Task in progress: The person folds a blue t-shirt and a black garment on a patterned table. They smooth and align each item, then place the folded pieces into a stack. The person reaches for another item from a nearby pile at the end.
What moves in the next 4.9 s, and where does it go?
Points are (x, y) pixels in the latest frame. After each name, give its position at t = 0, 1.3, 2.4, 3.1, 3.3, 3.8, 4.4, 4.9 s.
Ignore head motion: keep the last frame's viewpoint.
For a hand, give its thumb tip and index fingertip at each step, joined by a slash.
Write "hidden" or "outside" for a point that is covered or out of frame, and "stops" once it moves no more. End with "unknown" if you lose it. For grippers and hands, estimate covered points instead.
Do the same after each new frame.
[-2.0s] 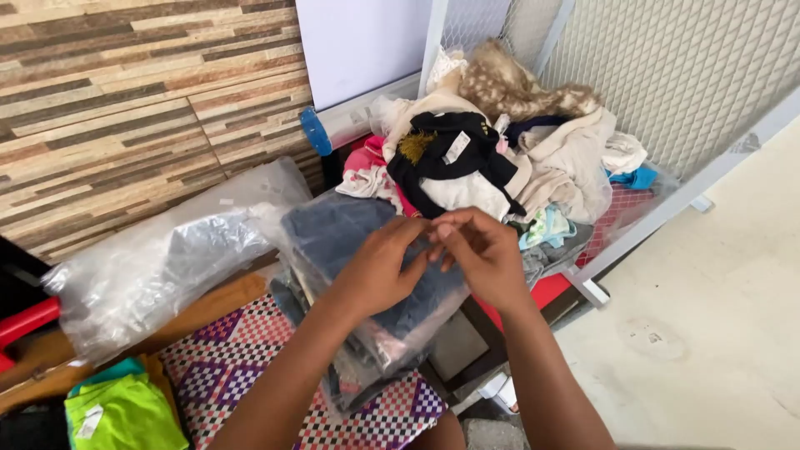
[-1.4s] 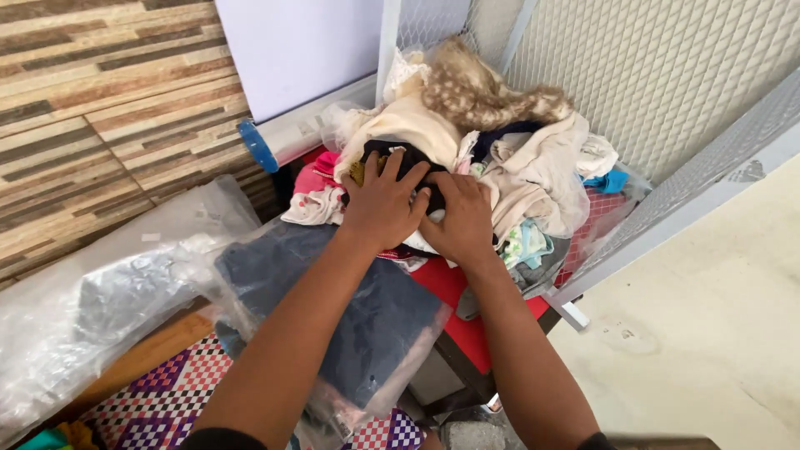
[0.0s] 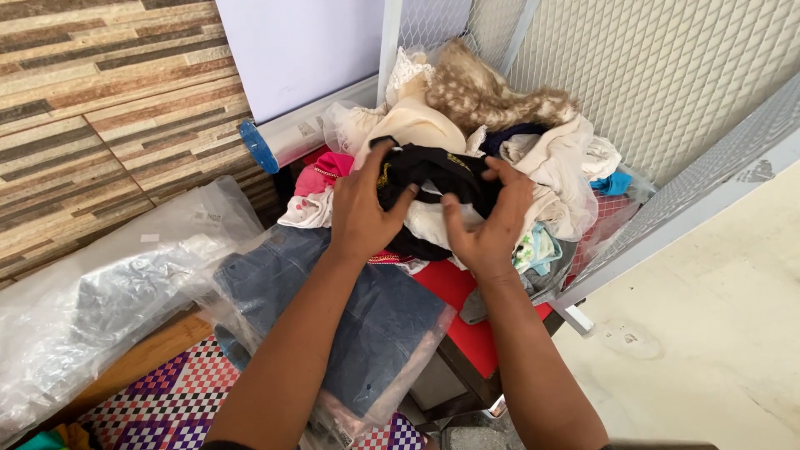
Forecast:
blue long-sleeved t-shirt: (612, 184) (612, 184) (612, 184) (612, 184) (612, 184) (586, 181) (575, 99) (519, 126)
black garment with gold pattern: (428, 172) (335, 172) stops
white garment: (434, 222) (425, 179) (453, 224) (458, 237) stops
sheer beige garment: (558, 175) (558, 175) (573, 191) (515, 168) (507, 172) (533, 163) (515, 171) (563, 363)
left hand: (414, 193)/(393, 143) (438, 228)/(414, 158) (446, 210)/(433, 171) (446, 227)/(512, 106) (468, 221)/(472, 158) (468, 212)/(475, 151) (459, 201)/(472, 157) (452, 250)/(471, 200)
right hand: (446, 193)/(487, 161) (440, 227)/(447, 190) (510, 151)/(549, 129) (527, 163)/(486, 163) (499, 150)/(508, 149) (526, 163)/(551, 173) (498, 152)/(482, 139) (490, 171)/(498, 159)

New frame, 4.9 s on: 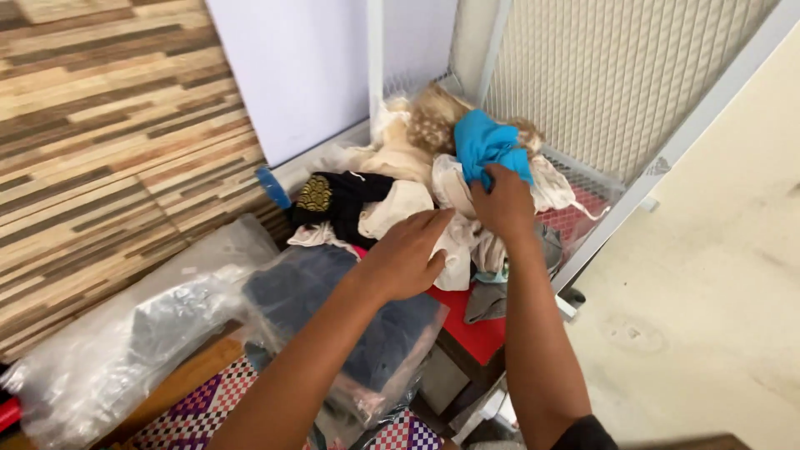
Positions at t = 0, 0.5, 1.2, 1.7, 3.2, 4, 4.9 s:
blue long-sleeved t-shirt: (488, 146) (398, 255) outside (328, 442) outside outside outside
left hand: (443, 253)/(455, 211) (401, 267)/(395, 272) outside outside/(310, 398) outside outside outside
right hand: (472, 186)/(479, 175) (401, 326)/(381, 314) (422, 341)/(442, 291) (389, 338)/(390, 298) (427, 375)/(441, 336) outside outside

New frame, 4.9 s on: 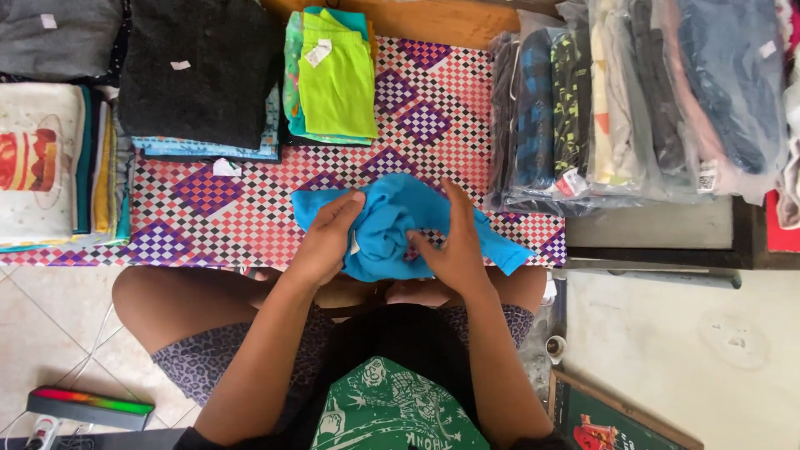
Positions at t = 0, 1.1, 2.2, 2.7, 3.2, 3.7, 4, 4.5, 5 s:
blue long-sleeved t-shirt: (394, 225) (405, 236) (370, 232) (376, 202) (390, 171) (378, 194) (376, 188) (391, 225) (400, 221)
left hand: (369, 194)/(387, 187) (312, 171)/(330, 202) (293, 208)/(290, 220) (296, 166)/(318, 184) (307, 215)/(299, 223) (281, 241)/(270, 225) (304, 168)/(270, 147) (292, 250)/(300, 239) (323, 185)/(328, 180)
right hand: (410, 231)/(443, 178) (495, 261)/(502, 193) (448, 240)/(458, 231) (484, 196)/(482, 191) (468, 231)/(475, 226) (471, 263)/(470, 254) (417, 200)/(437, 179) (478, 246)/(478, 248) (472, 241)/(470, 241)

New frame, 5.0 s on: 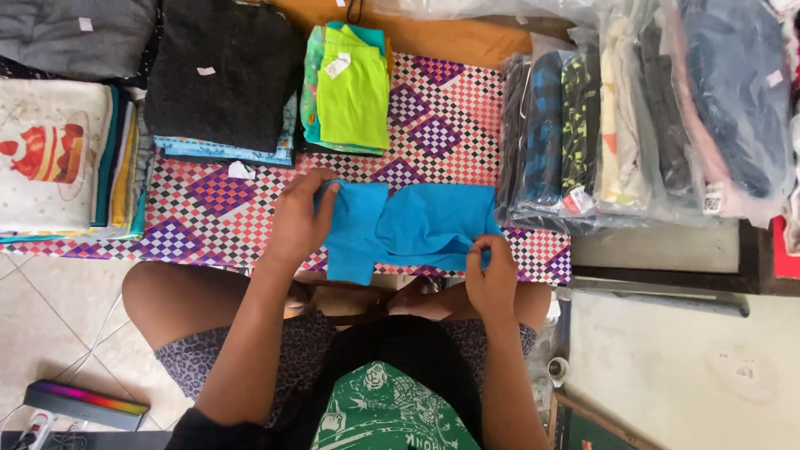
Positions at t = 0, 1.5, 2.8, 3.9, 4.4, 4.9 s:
blue long-sleeved t-shirt: (406, 225) (403, 235) (382, 225) (397, 198) (391, 198) (385, 205)
left hand: (332, 185)/(337, 180) (318, 219)/(334, 211) (363, 243)/(349, 218) (337, 96)/(348, 93) (349, 224)/(348, 190) (340, 289)/(336, 254)
right hand: (477, 248)/(475, 248) (486, 233)/(475, 223) (397, 166)/(392, 161) (492, 151)/(485, 142) (434, 237)/(447, 204) (428, 283)/(446, 249)

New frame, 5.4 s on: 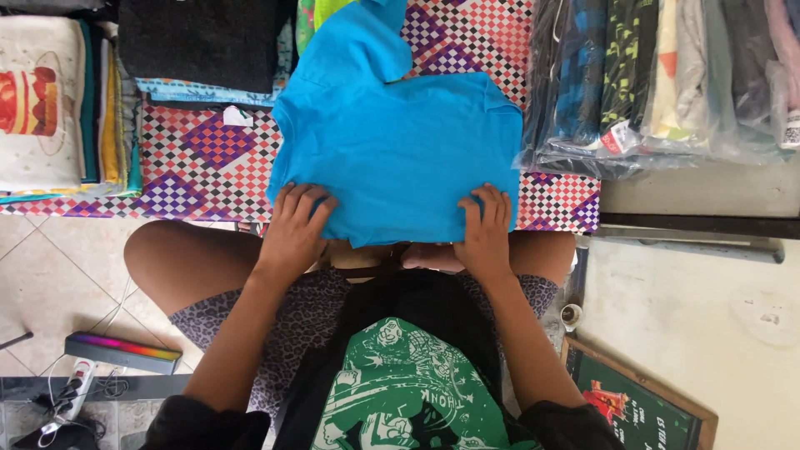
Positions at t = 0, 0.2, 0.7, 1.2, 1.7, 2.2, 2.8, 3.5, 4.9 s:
left hand: (324, 225)/(336, 203) (326, 236)/(333, 226) (313, 171)/(306, 163) (312, 190)/(321, 162) (314, 170)/(312, 168) (333, 185)/(312, 165) (308, 177)/(306, 171) (311, 179)/(314, 173) (319, 179)/(308, 172)
right hand: (456, 219)/(459, 206) (470, 237)/(465, 220) (508, 200)/(507, 190) (402, 225)/(403, 227) (352, 253)/(333, 226) (414, 129)/(431, 95) (444, 184)/(454, 172) (479, 202)/(479, 187) (476, 178)/(478, 135)

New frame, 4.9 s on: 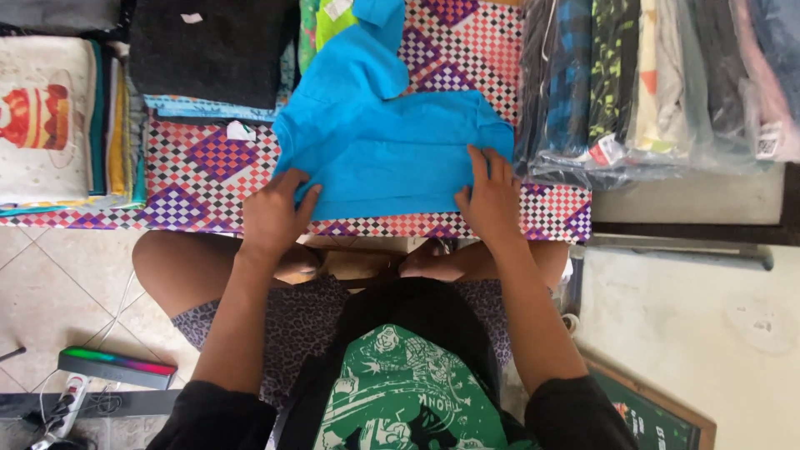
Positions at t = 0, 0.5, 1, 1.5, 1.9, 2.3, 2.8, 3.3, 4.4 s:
blue long-sleeved t-shirt: (390, 155) (391, 171) (394, 167) (389, 170) (391, 168) (391, 168) (388, 169) (385, 187) (388, 186)
left hand: (317, 190)/(306, 183) (282, 186)/(274, 181) (304, 189)/(301, 183) (296, 201)/(291, 195) (367, 216)/(369, 176) (329, 159)/(322, 131) (298, 127)/(293, 107) (280, 159)/(290, 149) (340, 184)/(352, 172)
right hand: (469, 188)/(470, 147) (477, 207)/(506, 177) (482, 192)/(500, 187) (484, 200)/(505, 186) (437, 205)/(453, 173) (451, 173)/(467, 156) (496, 154)/(496, 140) (503, 190)/(495, 183) (396, 102)/(389, 120)

